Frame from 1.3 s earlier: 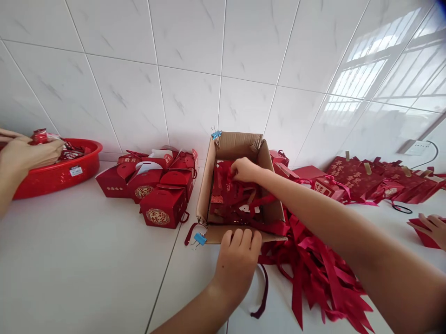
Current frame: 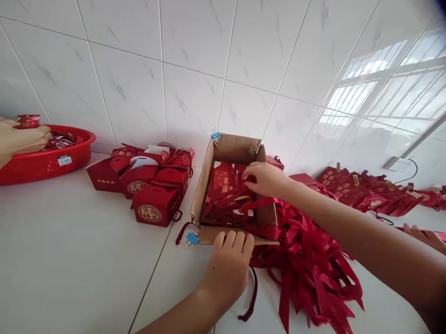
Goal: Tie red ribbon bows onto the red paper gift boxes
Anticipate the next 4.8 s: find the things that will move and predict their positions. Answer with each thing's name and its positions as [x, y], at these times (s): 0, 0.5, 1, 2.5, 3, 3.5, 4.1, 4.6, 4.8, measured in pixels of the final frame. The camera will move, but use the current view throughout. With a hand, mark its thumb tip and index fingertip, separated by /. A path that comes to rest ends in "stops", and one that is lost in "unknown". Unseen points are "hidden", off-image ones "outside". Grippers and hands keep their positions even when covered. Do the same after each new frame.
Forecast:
left hand: [245, 251]/[249, 238] [245, 257]/[251, 241] [252, 261]/[254, 245] [256, 262]/[256, 245] [255, 262]/[256, 244] [254, 261]/[257, 243] [250, 256]/[255, 239] stops
right hand: [249, 183]/[244, 182] [242, 231]/[226, 228] [250, 224]/[242, 220] unknown

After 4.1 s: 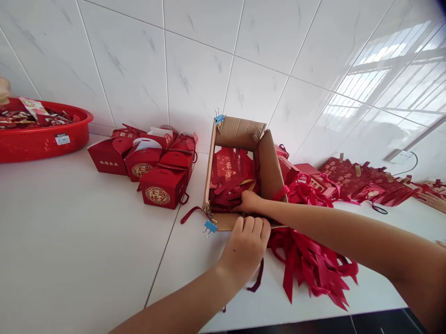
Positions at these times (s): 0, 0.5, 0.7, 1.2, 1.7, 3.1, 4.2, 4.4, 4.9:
dark red handle strap: hidden hidden [242, 193] [234, 176] [165, 231] [169, 225] stops
dark red handle strap: hidden hidden hidden hidden hidden hidden hidden [232, 190] [246, 158]
left hand: [258, 235]/[262, 221] [256, 234]/[262, 220] [256, 236]/[262, 221] [257, 235]/[262, 221] [262, 240]/[265, 230] [258, 243]/[262, 233] [257, 237]/[261, 221] stops
right hand: [236, 209]/[240, 206] [240, 205]/[242, 202] [245, 200]/[251, 200] [233, 148]/[242, 157] [144, 220]/[146, 218] [153, 201]/[136, 203] [233, 195]/[226, 189] [234, 188]/[236, 187] [241, 163]/[243, 158]

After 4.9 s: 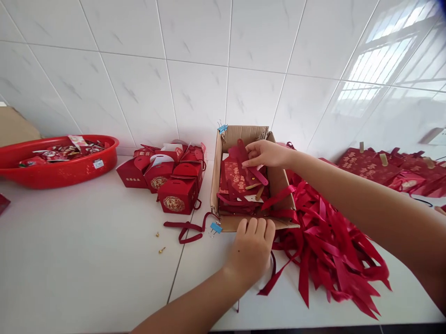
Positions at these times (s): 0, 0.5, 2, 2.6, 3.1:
dark red handle strap: [247, 162] [172, 189] [172, 221] stops
dark red handle strap: hidden hidden [228, 177] [183, 196] [195, 219]
right hand: [241, 167]/[244, 162] [170, 199]/[180, 193] [233, 170]/[234, 169] [196, 189]/[194, 188] [322, 228]/[299, 178]

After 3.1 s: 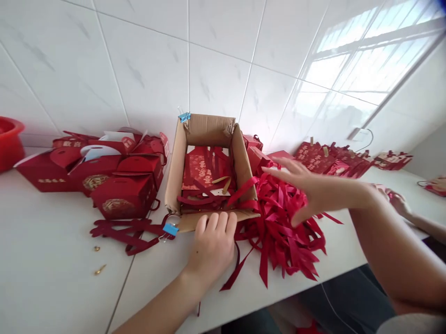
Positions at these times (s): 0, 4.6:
left hand: [226, 229]/[232, 216] [232, 199]/[225, 190]
right hand: [279, 219]/[259, 172] [317, 197]/[304, 199]

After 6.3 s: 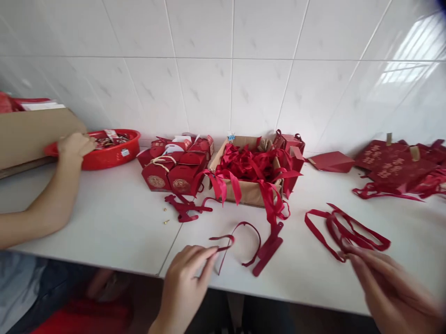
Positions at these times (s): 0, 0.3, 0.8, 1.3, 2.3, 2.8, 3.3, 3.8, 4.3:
short dark red cord: [223, 242] [184, 236] [184, 227] stops
loose red ribbon strands: [346, 232] [346, 232] [346, 232] [334, 226] [292, 212] [322, 62] [282, 164] [280, 175] [291, 157]
red satin ribbon: [217, 184] [217, 184] [217, 184] [217, 184] [217, 184] [217, 184] [217, 184] [219, 183] [219, 168]
left hand: [213, 258]/[219, 254] [179, 250]/[181, 247] [212, 252]/[211, 248] [221, 248]/[218, 248] [219, 249]/[218, 247] unknown

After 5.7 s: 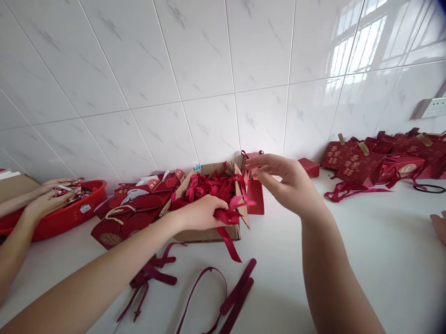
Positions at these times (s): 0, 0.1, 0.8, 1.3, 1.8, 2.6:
open cardboard box: [209, 204] [209, 204] [209, 204] [209, 204] [208, 198] [196, 200]
red satin ribbon: [227, 223] [216, 215] [237, 182] hidden hidden hidden
left hand: [227, 218]/[223, 220] [212, 205]/[213, 205] [239, 181]/[238, 177] [216, 197]/[218, 199] [205, 216]/[212, 208] [196, 315]/[208, 281]
right hand: [261, 174]/[246, 165] [263, 171]/[249, 164] [270, 166]/[258, 161] [266, 169]/[256, 169] [266, 172]/[257, 170] [254, 188]/[245, 187]

